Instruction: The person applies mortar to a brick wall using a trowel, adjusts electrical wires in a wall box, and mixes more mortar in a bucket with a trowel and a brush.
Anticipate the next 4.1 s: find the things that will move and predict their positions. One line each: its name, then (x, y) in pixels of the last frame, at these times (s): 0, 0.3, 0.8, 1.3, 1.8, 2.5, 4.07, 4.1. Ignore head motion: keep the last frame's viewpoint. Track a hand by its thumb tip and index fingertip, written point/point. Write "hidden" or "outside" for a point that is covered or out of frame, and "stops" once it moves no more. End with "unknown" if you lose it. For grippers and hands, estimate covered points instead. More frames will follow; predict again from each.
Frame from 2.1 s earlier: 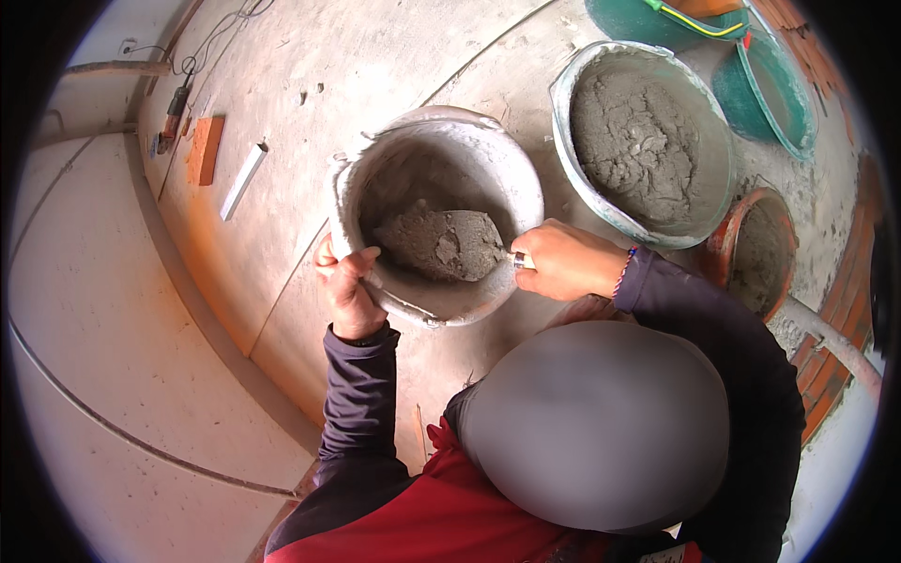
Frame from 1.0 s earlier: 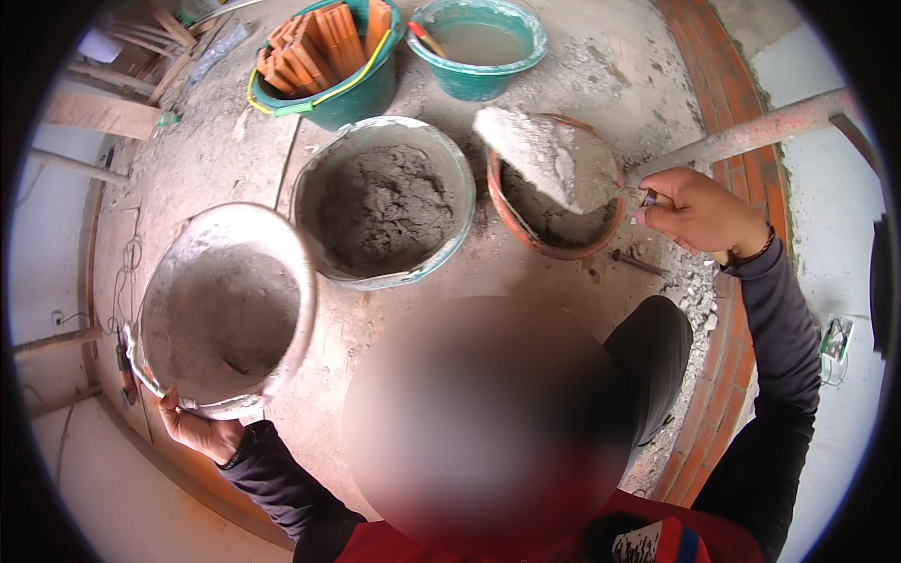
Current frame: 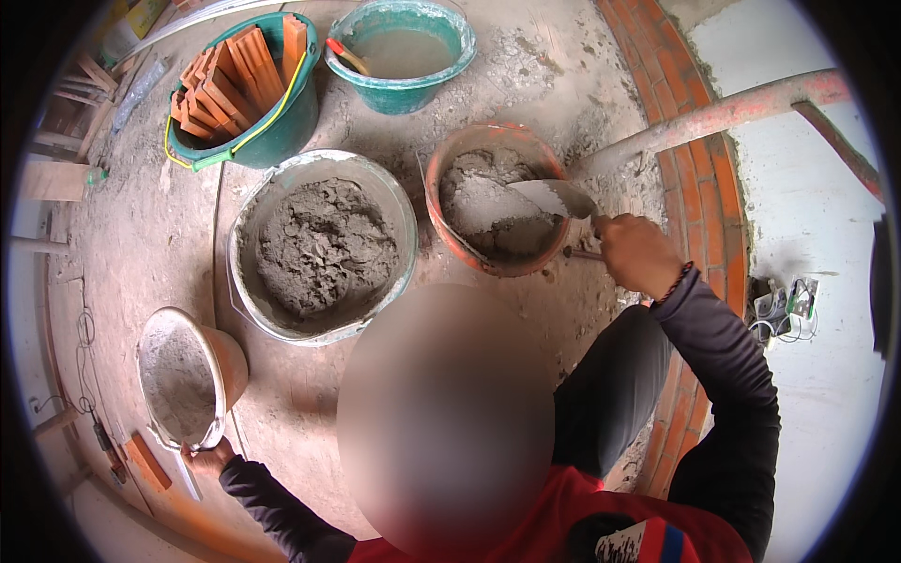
cement-dusted white bucket: (189, 377) (196, 384) (218, 382) (268, 378) stops
wooden-handled trowel: (577, 205) (581, 199) (564, 206) (586, 207) (598, 212) (609, 227) (609, 206) (608, 206)
wide paintbrush with red-tipped handle: (349, 58) (349, 58) (353, 64) (339, 73) (425, 34) (549, 163) (374, 48) (376, 40)
left hand: (181, 440)/(177, 423) (182, 456)/(181, 447) (364, 42)/(352, 33) (347, 61)/(338, 54) (432, 19)/(421, 15) (574, 169)/(576, 156) (365, 40)/(350, 48) (365, 33)/(349, 42)
right hand: (616, 240)/(611, 229) (616, 237)/(614, 232) (596, 236)/(595, 233) (649, 285)/(648, 241) (634, 254)/(637, 225) (629, 254)/(634, 237) (638, 247)/(641, 228) (636, 246)/(640, 229)

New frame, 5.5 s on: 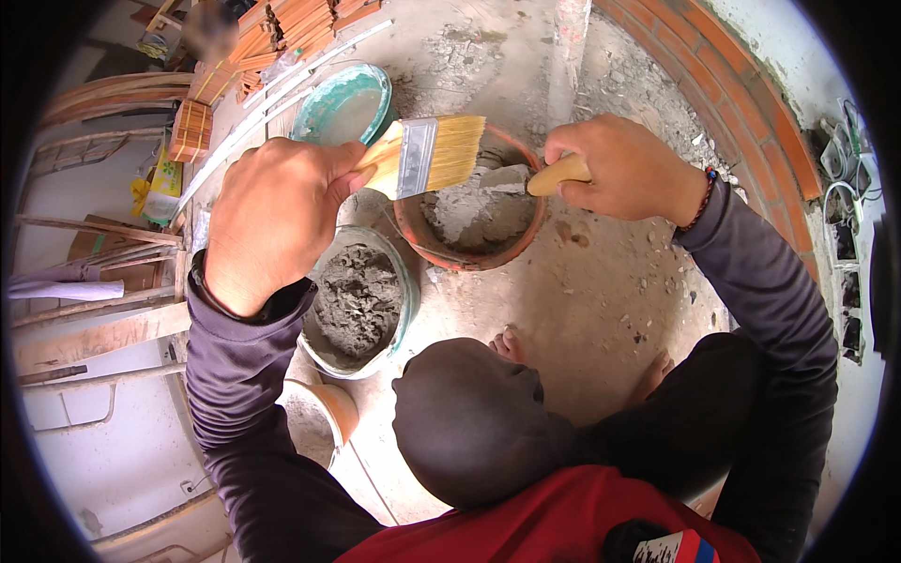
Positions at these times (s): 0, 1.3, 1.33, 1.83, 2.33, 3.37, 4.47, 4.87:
wooden-handled trowel: (524, 180) (510, 177) (509, 176) (548, 204) (623, 339) (605, 372) (603, 376) (636, 367)
orange bucket: (470, 201) (467, 201) (467, 201) (474, 212) (547, 349) (561, 345) (560, 342) (558, 351)
wide paintbrush with red-tipped handle: (408, 158) (355, 141) (355, 141) hidden hidden hidden hidden hidden
left hand: (356, 176)/(358, 159) (405, 157)/(388, 163) (409, 162)/(392, 172) (516, 171)/(524, 202) (519, 390)/(552, 399) (465, 399)/(491, 396) (461, 396)/(489, 382) (461, 403)/(488, 388)
right hand: (570, 184)/(567, 162) (565, 192)/(558, 177) (561, 192)/(557, 181) (606, 241)/(600, 228) (627, 379)/(628, 383) (611, 408)/(630, 400) (605, 418)/(600, 405) (629, 412)/(638, 407)

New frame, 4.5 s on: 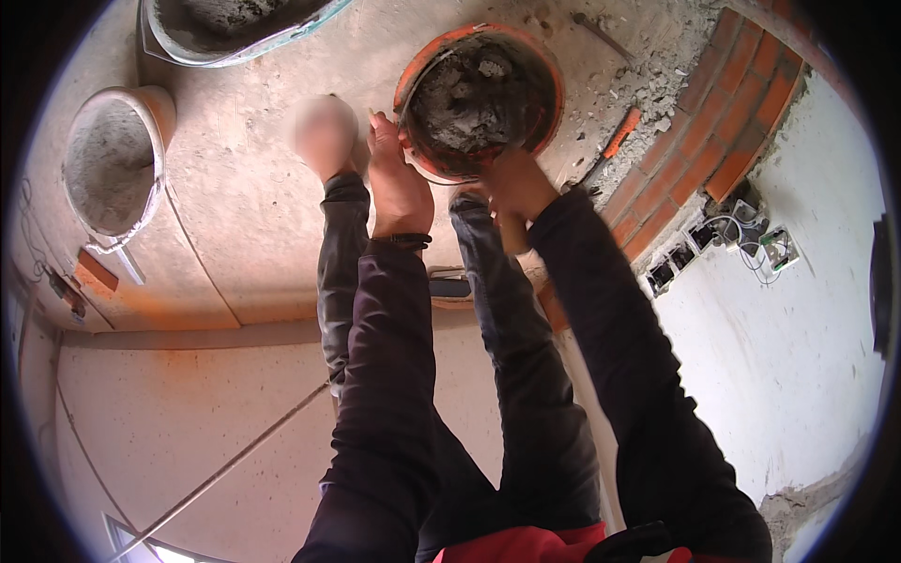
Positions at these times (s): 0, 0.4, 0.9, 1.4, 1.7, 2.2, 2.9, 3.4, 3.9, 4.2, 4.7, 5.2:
wooden-handled trowel: (503, 155) (548, 172) (493, 142) (518, 195) (492, 147) (480, 197) (503, 188) (513, 177) (492, 153) (531, 182) (489, 150) (494, 148)
orange bucket: (479, 101) (469, 108) (478, 103) (469, 107) (471, 111) (468, 117) (480, 111) (463, 123) (466, 120) (471, 118) (480, 104) (486, 100)
left hand: (371, 119)/(395, 110) (362, 127)/(385, 115) (371, 123)/(380, 110) (355, 115)/(364, 115) (352, 122)/(344, 122) (330, 113)/(321, 117) (321, 124)/(312, 128) (331, 119)/(319, 121) (332, 115)/(323, 120) (333, 112)/(324, 114) (330, 120)/(344, 108) (384, 131)/(401, 119)
right hand: (489, 194)/(486, 178) (525, 206)/(530, 204) (485, 155)/(481, 165) (524, 209)/(519, 219) (492, 140)/(488, 151) (487, 202)/(492, 217) (519, 191)/(521, 208) (531, 179)/(531, 194) (496, 145)/(488, 157) (557, 205)/(544, 213) (503, 186)/(497, 154) (492, 173)/(511, 164)

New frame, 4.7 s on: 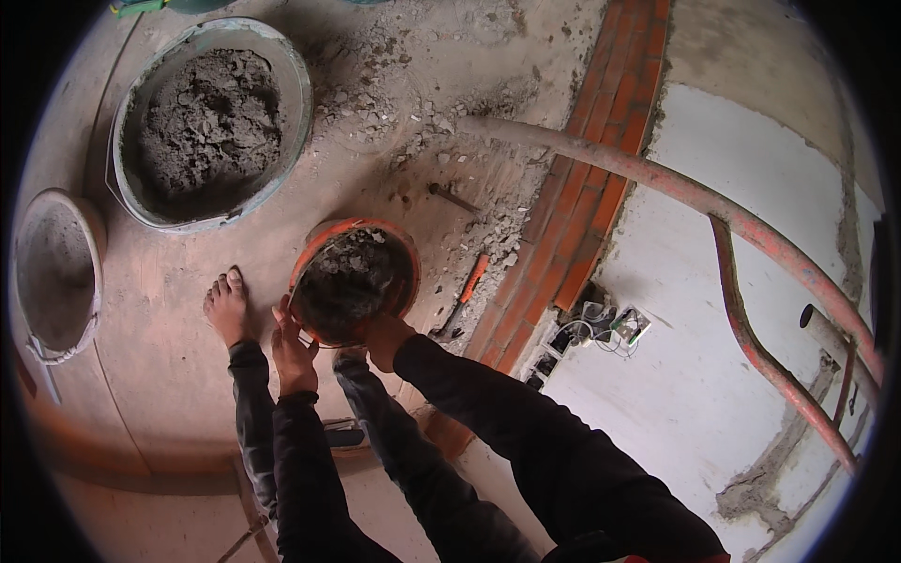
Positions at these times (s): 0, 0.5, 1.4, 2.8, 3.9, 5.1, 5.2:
wooden-handled trowel: (363, 318) (367, 316) (415, 294) (395, 325) (408, 318) (421, 326) (399, 303)
left hand: (237, 292)/(246, 279) (282, 308)/(292, 294) (278, 314)/(284, 301) (274, 317)/(283, 300) (279, 307)/(289, 295) stops
right hand: (378, 347)/(370, 321) (368, 338)/(382, 328) (430, 352)/(430, 331) (402, 368)/(402, 348) (403, 362)/(409, 343) (392, 366)/(394, 362) (387, 337)/(388, 338)

